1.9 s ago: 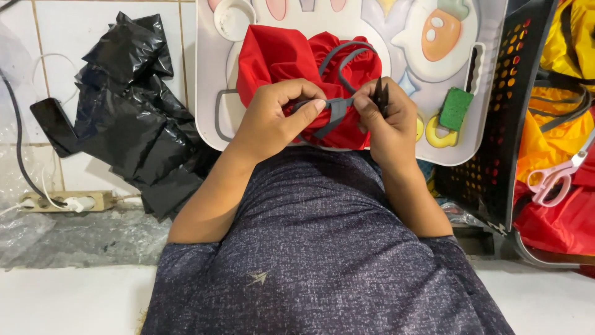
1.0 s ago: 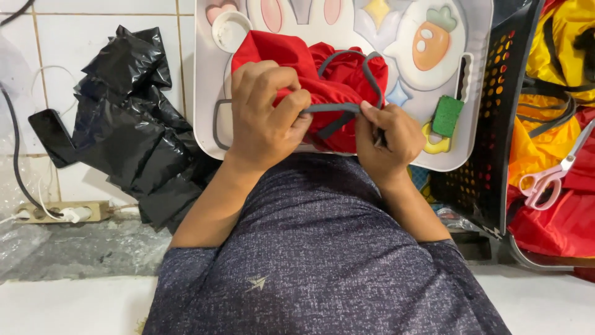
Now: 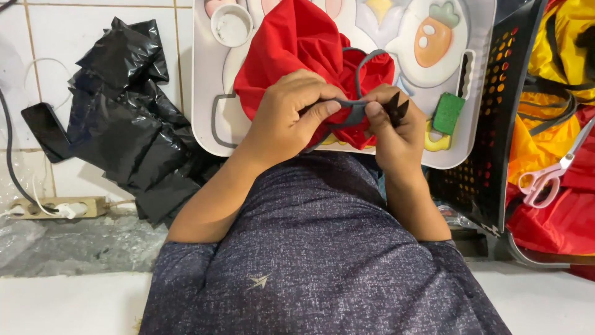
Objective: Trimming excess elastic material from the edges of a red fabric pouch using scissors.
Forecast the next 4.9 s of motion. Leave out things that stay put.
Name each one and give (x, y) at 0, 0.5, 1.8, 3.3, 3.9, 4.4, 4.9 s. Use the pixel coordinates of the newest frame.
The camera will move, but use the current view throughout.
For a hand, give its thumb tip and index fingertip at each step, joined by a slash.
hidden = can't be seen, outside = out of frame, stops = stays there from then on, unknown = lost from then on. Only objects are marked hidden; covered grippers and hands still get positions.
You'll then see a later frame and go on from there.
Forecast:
red fabric pouch with gray elastic trim: (307, 61) (311, 63) (313, 62) (310, 67) (309, 72) (310, 70) (310, 76)
black thread snips: (396, 110) (389, 109) (357, 122) (368, 120) (377, 122) (366, 125) (370, 106)
left hand: (339, 103)/(345, 102) (348, 115)/(348, 103) (327, 97)/(331, 114) (328, 106)/(335, 108) (322, 106)/(336, 108) (324, 104)/(333, 107) (327, 113)/(338, 118)
right hand: (370, 104)/(365, 107) (363, 104)/(359, 103) (350, 131)/(358, 109) (342, 110)/(351, 99) (358, 102)/(354, 101) (339, 111)/(345, 109) (353, 103)/(351, 109)

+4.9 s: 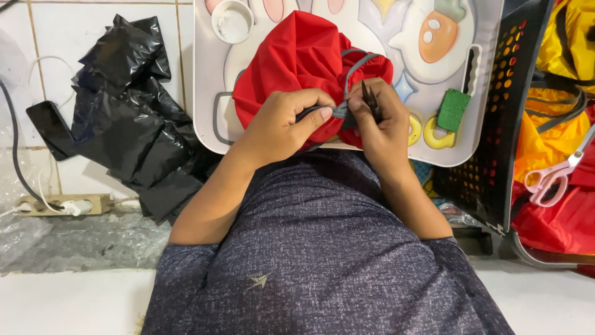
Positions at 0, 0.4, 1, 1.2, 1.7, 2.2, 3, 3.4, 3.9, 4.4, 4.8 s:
red fabric pouch with gray elastic trim: (309, 73) (309, 70) (319, 74) (315, 62) (301, 65) (316, 77) (300, 84) (305, 80) (312, 87) (313, 98) (314, 99)
black thread snips: (371, 102) (368, 121) (404, 125) (410, 124) (465, 98) (434, 85) (417, 96) (420, 95) (436, 90) (446, 85) (447, 76)
left hand: (326, 110)/(338, 116) (332, 119)/(337, 114) (254, 67)/(267, 78) (224, 69)/(219, 78) (171, 73)/(156, 62) (266, 92)/(252, 51) (323, 110)/(325, 123) (326, 117)/(327, 121) (315, 110)/(308, 113) (298, 103)/(297, 123) (287, 92)/(281, 112)
right hand: (353, 100)/(351, 105) (345, 116)/(349, 105) (397, 88)/(395, 94) (410, 88)/(408, 96) (439, 80)/(445, 78) (415, 87)/(413, 85) (392, 102)/(398, 83) (395, 103)/(403, 84) (410, 94)/(418, 81) (418, 81)/(421, 77) (420, 78)/(428, 72)

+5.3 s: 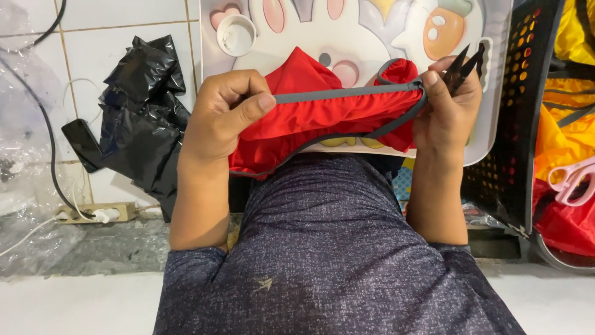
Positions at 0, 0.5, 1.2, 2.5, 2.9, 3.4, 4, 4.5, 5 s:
red fabric pouch with gray elastic trim: (311, 107) (311, 107) (309, 102) (314, 96) (308, 98) (297, 100) (284, 91) (311, 83) (304, 83)
black thread snips: (460, 71) (467, 69) (407, 133) (375, 139) (396, 110) (416, 48) (406, 64) (399, 112) (416, 111)
left hand: (271, 102)/(264, 113) (257, 97)/(240, 108) (264, 86)/(261, 100) (290, 89)/(294, 109) (251, 79)/(254, 100) (226, 61)/(236, 66) (244, 46)/(245, 42) (274, 82)/(279, 86) (247, 80)/(250, 83)
right hand: (430, 76)/(439, 69) (436, 81)/(446, 73) (392, 101)/(395, 105) (368, 96)/(363, 99) (398, 78)/(387, 77) (388, 43)/(385, 45) (369, 54)/(367, 50) (386, 79)/(390, 88) (412, 87)/(407, 79)

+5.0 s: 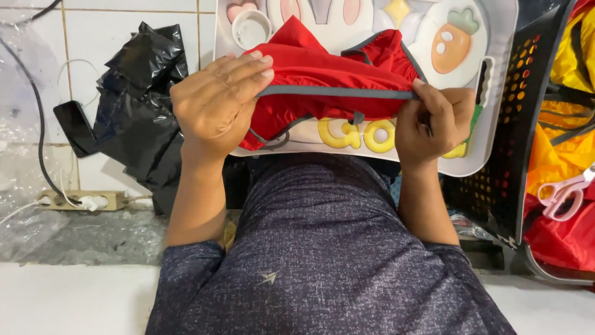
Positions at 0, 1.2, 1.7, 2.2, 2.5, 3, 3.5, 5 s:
red fabric pouch with gray elastic trim: (321, 82) (342, 106) (337, 102) (337, 103) (337, 104) (344, 104) (340, 95) (327, 82)
black thread snips: (424, 119) (445, 96) (470, 95) (480, 94) (463, 100) (456, 120) (409, 132) (473, 138)
left hand: (267, 73)/(271, 76) (312, 79)/(305, 69) (290, 50)/(287, 58) (279, 44)/(281, 69) (287, 50)/(292, 66) (309, 75)/(310, 84) (287, 92)/(282, 97) (245, 66)/(224, 75)
right hand: (422, 96)/(420, 87) (422, 86)/(421, 80) (443, 80)/(439, 82) (452, 84)/(449, 84) (437, 89)/(436, 88) (417, 91)/(436, 78) (403, 99)/(408, 99) (479, 100)/(483, 113)

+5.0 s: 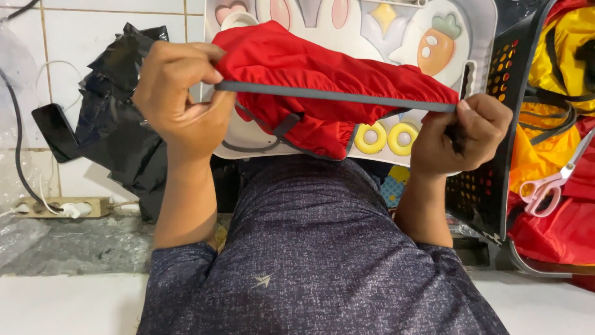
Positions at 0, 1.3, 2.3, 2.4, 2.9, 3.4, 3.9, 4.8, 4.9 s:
red fabric pouch with gray elastic trim: (316, 84) (313, 76) (321, 78) (321, 78) (332, 79) (323, 85) (330, 86) (333, 92) (333, 92)
black thread snips: (456, 137) (365, 130) (454, 139) (449, 140) (471, 132) (423, 128) (380, 135) (385, 126) (382, 127)
left hand: (235, 68)/(215, 77) (323, 95)/(323, 102) (257, 73)/(258, 86) (262, 78)/(262, 85) (281, 84)/(271, 82) (309, 96)/(294, 90) (332, 126)/(326, 111) (324, 118)/(333, 122) (328, 125)/(331, 121)
right hand: (460, 102)/(463, 113) (352, 108)/(358, 101) (440, 104)/(453, 113) (433, 105)/(446, 106) (452, 102)/(458, 99) (395, 117)/(411, 91) (352, 119)/(355, 112) (357, 109)/(356, 112) (353, 110)/(352, 113)

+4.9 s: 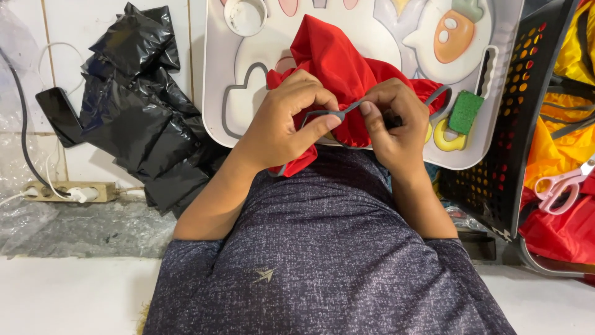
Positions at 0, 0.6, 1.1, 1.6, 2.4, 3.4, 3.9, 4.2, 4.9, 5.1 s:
black thread snips: (393, 120) (386, 110) (354, 124) (349, 124) (343, 127) (355, 137) (353, 136) (379, 126) (376, 101) (384, 97)
left hand: (336, 118)/(340, 114) (333, 107)/(331, 102) (336, 104)/(334, 103) (337, 104)/(335, 105) (330, 107)/(332, 104) (344, 116)/(328, 116) (346, 126)/(327, 125) (339, 130)/(334, 121) (339, 116)/(344, 120) (340, 114)/(345, 113)
right hand: (363, 102)/(362, 105) (377, 114)/(390, 80) (347, 133)/(354, 107) (346, 134)/(351, 111) (346, 131)/(351, 115) (331, 120)/(348, 112) (333, 120)/(336, 117) (360, 114)/(353, 120) (343, 105)/(353, 102) (364, 109)/(367, 83)

